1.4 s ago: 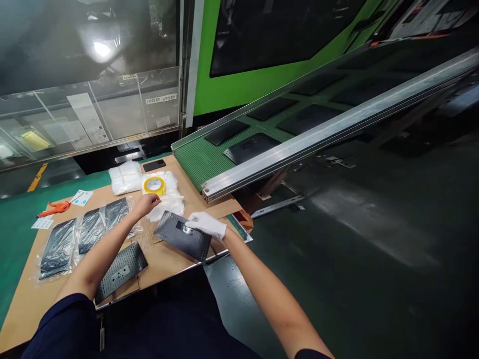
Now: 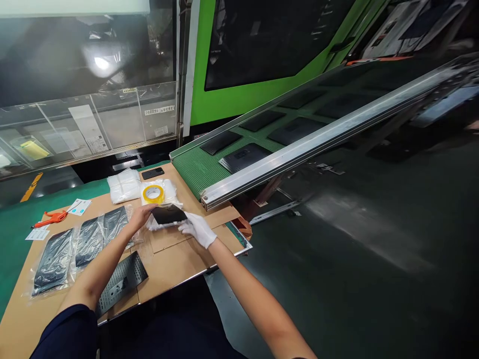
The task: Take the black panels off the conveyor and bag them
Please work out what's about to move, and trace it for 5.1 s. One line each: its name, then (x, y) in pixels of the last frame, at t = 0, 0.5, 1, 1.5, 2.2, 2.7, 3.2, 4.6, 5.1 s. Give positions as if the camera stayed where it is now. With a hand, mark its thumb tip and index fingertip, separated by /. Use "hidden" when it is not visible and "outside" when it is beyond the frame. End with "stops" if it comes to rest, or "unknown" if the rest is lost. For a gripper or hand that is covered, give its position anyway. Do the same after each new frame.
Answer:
black perforated panel: (169, 213) (159, 176) (145, 186) (120, 222) (88, 244) (110, 229) (110, 229) (110, 229) hidden
black perforated panel: (121, 282) (121, 282) (121, 282) (121, 282) (121, 282) (121, 282) (118, 279) (154, 254) (155, 244)
clear plastic bag: (164, 221) (159, 215) (149, 217) (116, 234) (83, 248) (108, 232) (111, 232) (111, 232) hidden
left hand: (151, 211)/(158, 208) (148, 195)/(147, 204) (124, 199)/(137, 203) (100, 206)/(118, 205) (63, 221)/(74, 219) (84, 249)/(81, 240) (127, 298)/(122, 260) (121, 231)/(169, 238) (113, 234)/(142, 213)
right hand: (181, 212)/(180, 218) (167, 200)/(168, 188) (158, 196)/(161, 191) (134, 202)/(139, 201) (99, 238)/(106, 234) (114, 224)/(120, 223) (139, 226)/(139, 220) (159, 227)/(166, 195) (173, 225)/(179, 213)

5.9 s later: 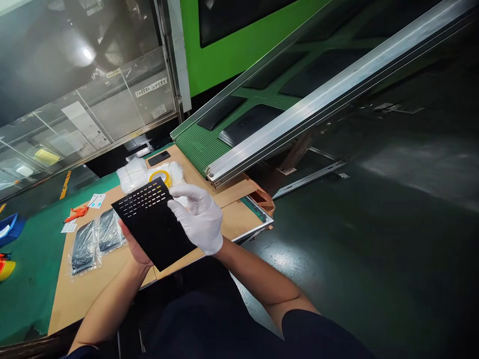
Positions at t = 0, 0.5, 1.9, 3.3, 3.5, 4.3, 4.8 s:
black perforated panel: (154, 224) (156, 220) (160, 215) (202, 228) (211, 235) (172, 200) (192, 224)
left hand: (115, 219)/(136, 199) (117, 216)/(140, 198) (124, 211)/(157, 196) (150, 217)/(180, 201) (158, 219)/(193, 208) (148, 192)/(176, 186) (174, 202)/(174, 197)
right hand: (168, 202)/(174, 192) (172, 200)/(176, 189) (172, 200)/(179, 182) (218, 210)/(226, 197) (226, 215)/(234, 198) (183, 200)/(182, 204) (191, 210)/(200, 218)

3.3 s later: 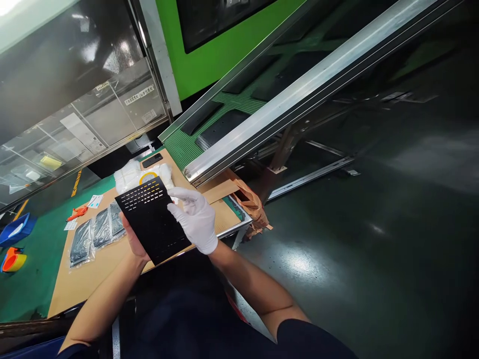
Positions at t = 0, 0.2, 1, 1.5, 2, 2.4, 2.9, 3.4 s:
black perforated panel: (153, 219) (159, 224) (150, 200) (176, 223) (152, 207) (143, 212) (148, 214) (149, 219)
left hand: (119, 212)/(148, 198) (127, 213)/(156, 204) (127, 191)/(155, 185) (161, 201)/(162, 197) (127, 200)/(159, 194) (117, 199)/(160, 197) (121, 203)/(168, 207) (124, 206)/(169, 209)
right hand: (168, 205)/(175, 194) (173, 208)/(182, 194) (159, 198)/(161, 202) (174, 209)/(182, 216) (159, 197)/(165, 209) (156, 185)/(158, 174) (155, 187)/(153, 179) (157, 183)/(155, 183)

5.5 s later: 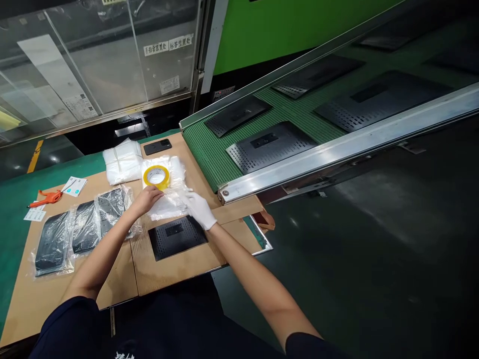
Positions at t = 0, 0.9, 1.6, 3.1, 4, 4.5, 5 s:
black perforated panel: (177, 236) (177, 236) (177, 236) (182, 223) (172, 208) (149, 191) (168, 196)
clear plastic bag: (169, 202) (166, 206) (166, 206) (164, 207) (169, 216) (159, 238) (168, 242)
left hand: (162, 195)/(164, 197) (167, 202)/(162, 203) (160, 200)/(160, 202) (145, 210)/(159, 197) (151, 203)/(160, 197) (150, 226)/(152, 225) (146, 220)/(158, 225)

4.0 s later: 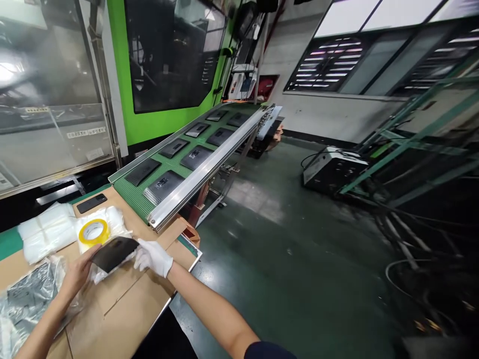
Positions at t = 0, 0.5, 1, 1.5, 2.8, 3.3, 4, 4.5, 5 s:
black perforated panel: (115, 254) (85, 235) (104, 234) (142, 179) (279, 149) (262, 150) (259, 144) (313, 147) (368, 173)
clear plastic bag: (112, 264) (101, 278) (110, 278) (153, 198) (288, 156) (273, 152) (272, 149) (325, 153) (376, 172)
left hand: (90, 259)/(100, 250) (90, 267)/(93, 271) (85, 265)/(99, 270) unknown
right hand: (136, 237)/(132, 251) (124, 263)/(126, 224) (120, 255)/(119, 251) (162, 183)/(166, 192) (290, 149)/(308, 146) (271, 148)/(283, 144) (280, 133)/(281, 137) (339, 141)/(338, 146) (372, 142)/(368, 150)

